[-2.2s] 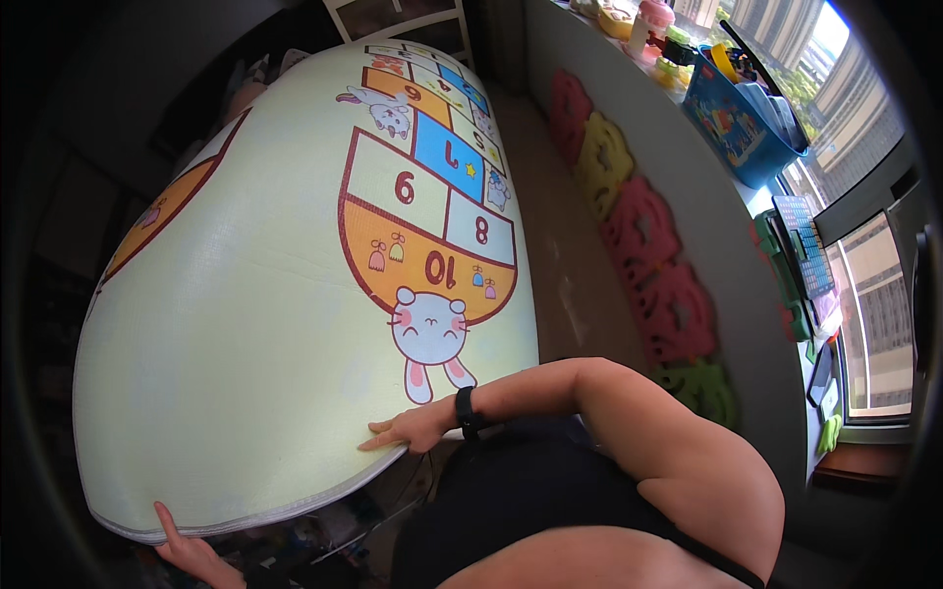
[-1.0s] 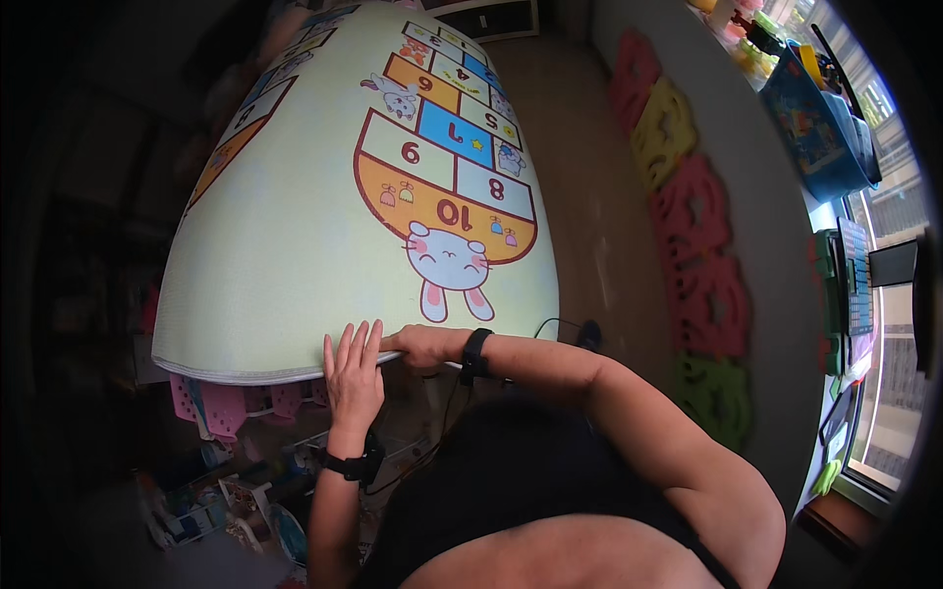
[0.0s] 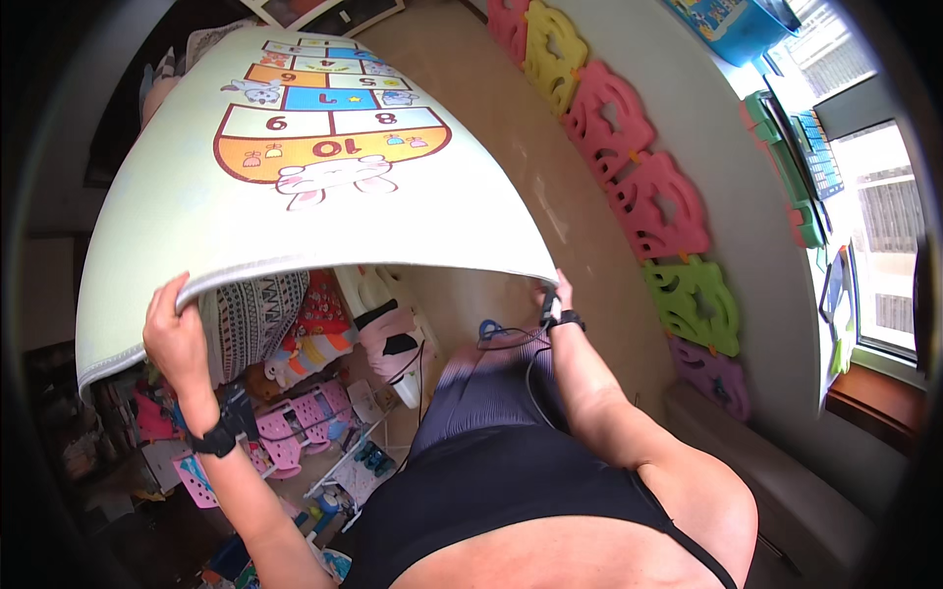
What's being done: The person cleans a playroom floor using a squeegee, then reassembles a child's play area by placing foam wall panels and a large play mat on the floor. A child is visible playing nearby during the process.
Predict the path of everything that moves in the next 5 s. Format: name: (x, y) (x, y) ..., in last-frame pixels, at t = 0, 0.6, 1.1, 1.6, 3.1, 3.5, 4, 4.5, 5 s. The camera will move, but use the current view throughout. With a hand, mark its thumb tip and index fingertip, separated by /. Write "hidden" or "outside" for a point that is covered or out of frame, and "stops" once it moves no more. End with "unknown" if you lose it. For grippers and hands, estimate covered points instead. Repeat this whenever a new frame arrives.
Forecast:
large hopscotch play mat: (324, 103) (336, 136) (335, 219) (412, 132) (464, 94) (454, 127) (452, 126) (443, 79) (442, 59)
left hand: (185, 307)/(186, 285) (324, 400)/(328, 394) (405, 368)/(409, 359) (366, 324)/(345, 305) (438, 322)/(428, 325) (423, 293)/(410, 304) (408, 270)/(395, 270) (366, 271)/(347, 272) (363, 234)/(335, 212)
right hand: (552, 262)/(540, 260) (644, 212)/(651, 173) (406, 296)/(335, 281) (641, 192)/(645, 176) (659, 164)/(673, 150) (673, 162)/(686, 144) (663, 173)/(672, 162) (646, 171)/(653, 169) (615, 172)/(615, 162)

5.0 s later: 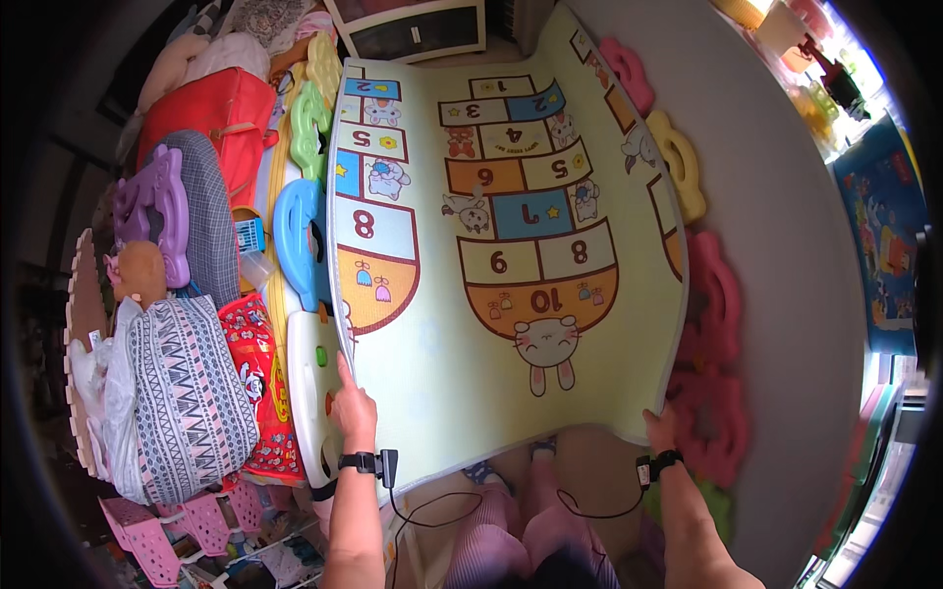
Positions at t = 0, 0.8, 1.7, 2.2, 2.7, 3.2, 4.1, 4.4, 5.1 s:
large hopscotch play mat: (528, 212) (529, 223) (499, 247) (528, 208) stops
left hand: (359, 397)/(335, 360) (355, 395)/(342, 361) (366, 467)/(352, 437) (348, 552)/(335, 531) (327, 549)/(314, 533) (311, 530)/(295, 513) (337, 382)/(324, 358) (333, 378)/(324, 367) (247, 339)/(243, 328)
right hand: (648, 411)/(653, 397) (648, 391)/(655, 381) (660, 460)/(676, 436) (647, 518)/(653, 503) (649, 470)/(648, 445) (725, 357)/(743, 335) (790, 279)/(809, 263) (788, 279)/(808, 263) (738, 187)/(758, 171)

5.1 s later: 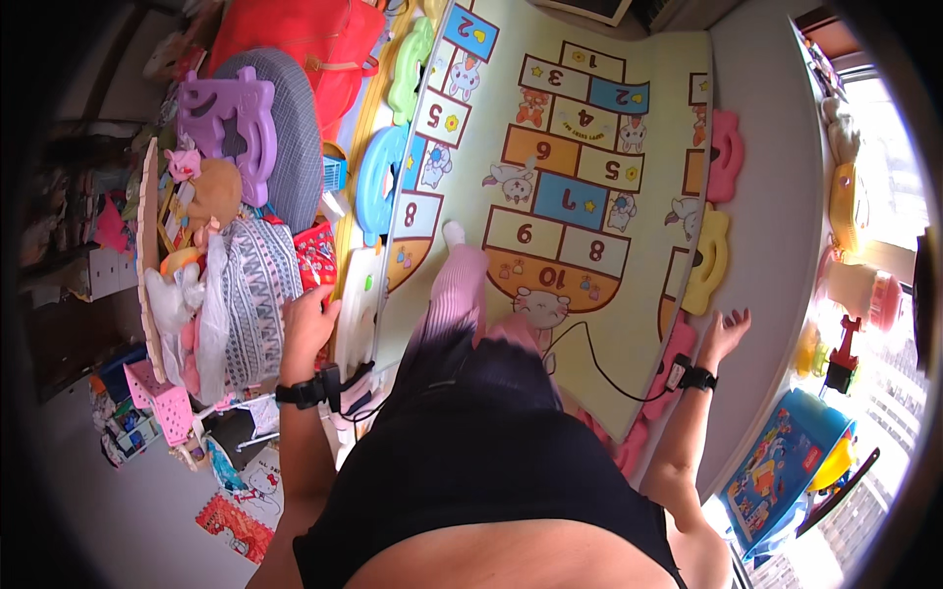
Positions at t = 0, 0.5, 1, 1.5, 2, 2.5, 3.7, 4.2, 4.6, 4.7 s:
left hand: (338, 303)/(331, 288) (319, 160)/(318, 148) (341, 70)/(342, 62) outside outside outside outside outside (701, 0)/(707, 9) (715, 13)/(720, 22)
right hand: (720, 315)/(745, 312) (696, 242)/(714, 231) (682, 155)/(695, 150) (651, 65)/(660, 64) (689, 56)/(697, 63) (672, 31)/(675, 37) (607, 40)/(611, 53) (615, 96)/(616, 110) (606, 103)/(599, 121) (599, 94)/(590, 111)

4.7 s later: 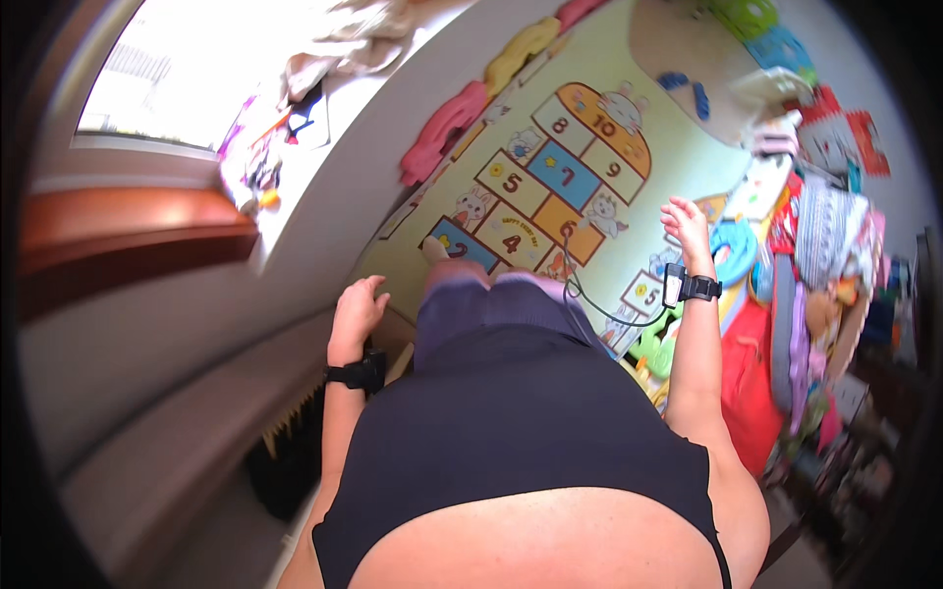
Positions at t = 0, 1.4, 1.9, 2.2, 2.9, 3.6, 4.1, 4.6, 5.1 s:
left hand: (388, 299)/(384, 283) (507, 128)/(508, 118) (538, 84)/(539, 76) (542, 76)/(541, 69) (622, 53)/(615, 46) (740, 21)/(743, 22) (770, 19)/(772, 20) (770, 26)/(770, 29) (796, 61)/(798, 68)
right hand: (670, 210)/(668, 204) (683, 363)/(685, 361) (688, 336)/(690, 341) (711, 331)/(710, 334) (773, 270)/(769, 271) (793, 214)/(788, 220) (807, 183)/(800, 188) (816, 171)/(812, 177) (724, 25)/(713, 26)

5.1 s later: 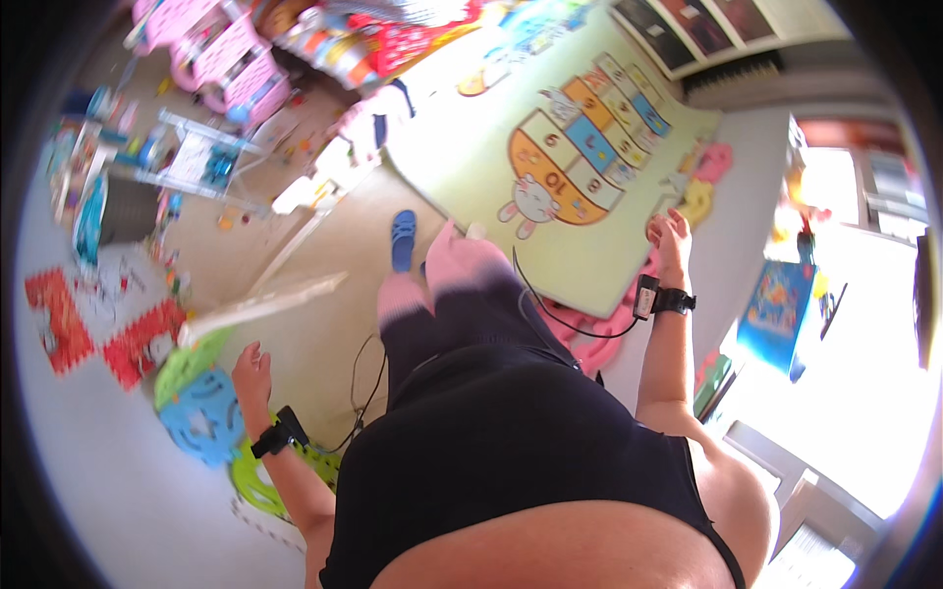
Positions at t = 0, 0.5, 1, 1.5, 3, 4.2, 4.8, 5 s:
left hand: (265, 356)/(256, 343) (291, 274)/(289, 258) (302, 251)/(304, 231) (287, 251)/(290, 230) (329, 261)/(329, 243) (429, 182)/(432, 165) (417, 166)/(413, 155) (415, 152)/(408, 140)
right hand: (657, 215)/(664, 210) (652, 371)/(678, 369) (644, 394)/(654, 382) (668, 401)/(704, 407) (690, 379)/(728, 386) (697, 320)/(720, 314) (608, 304)/(622, 304) (596, 308)/(606, 310)

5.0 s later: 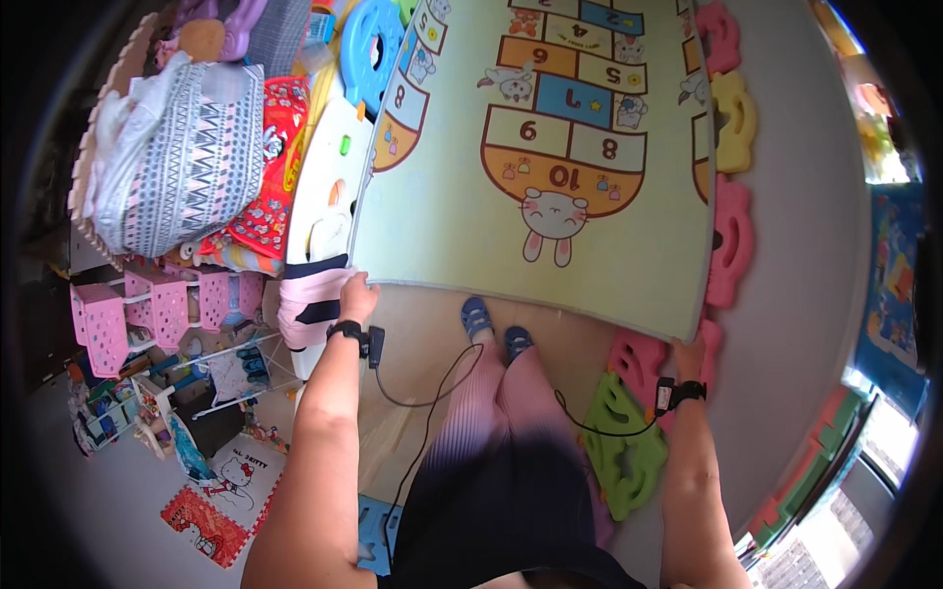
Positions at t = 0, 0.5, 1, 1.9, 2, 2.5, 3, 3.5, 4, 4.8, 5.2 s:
large hopscotch play mat: (572, 99) (572, 98) (567, 99) (557, 93) (555, 93) (556, 92) (557, 86) (565, 83) (559, 89) stops
left hand: (378, 286)/(365, 275) (356, 254)/(336, 247) (337, 259)/(330, 258) (332, 251)/(319, 247) (337, 249)/(324, 243) (339, 272)/(327, 257) (353, 264)/(346, 257) (341, 263)/(338, 262) (338, 289)/(332, 289) (353, 291)/(348, 290) (351, 289)/(346, 288)
right hand: (675, 336)/(689, 328) (674, 328)/(690, 329) (632, 303)/(639, 295) (629, 309)/(636, 293) (640, 319)/(648, 306) (651, 310)/(660, 294) (661, 325)/(669, 328) (667, 309)/(672, 308) (659, 329)/(665, 327) (663, 335)/(667, 333) (666, 333)/(670, 332)

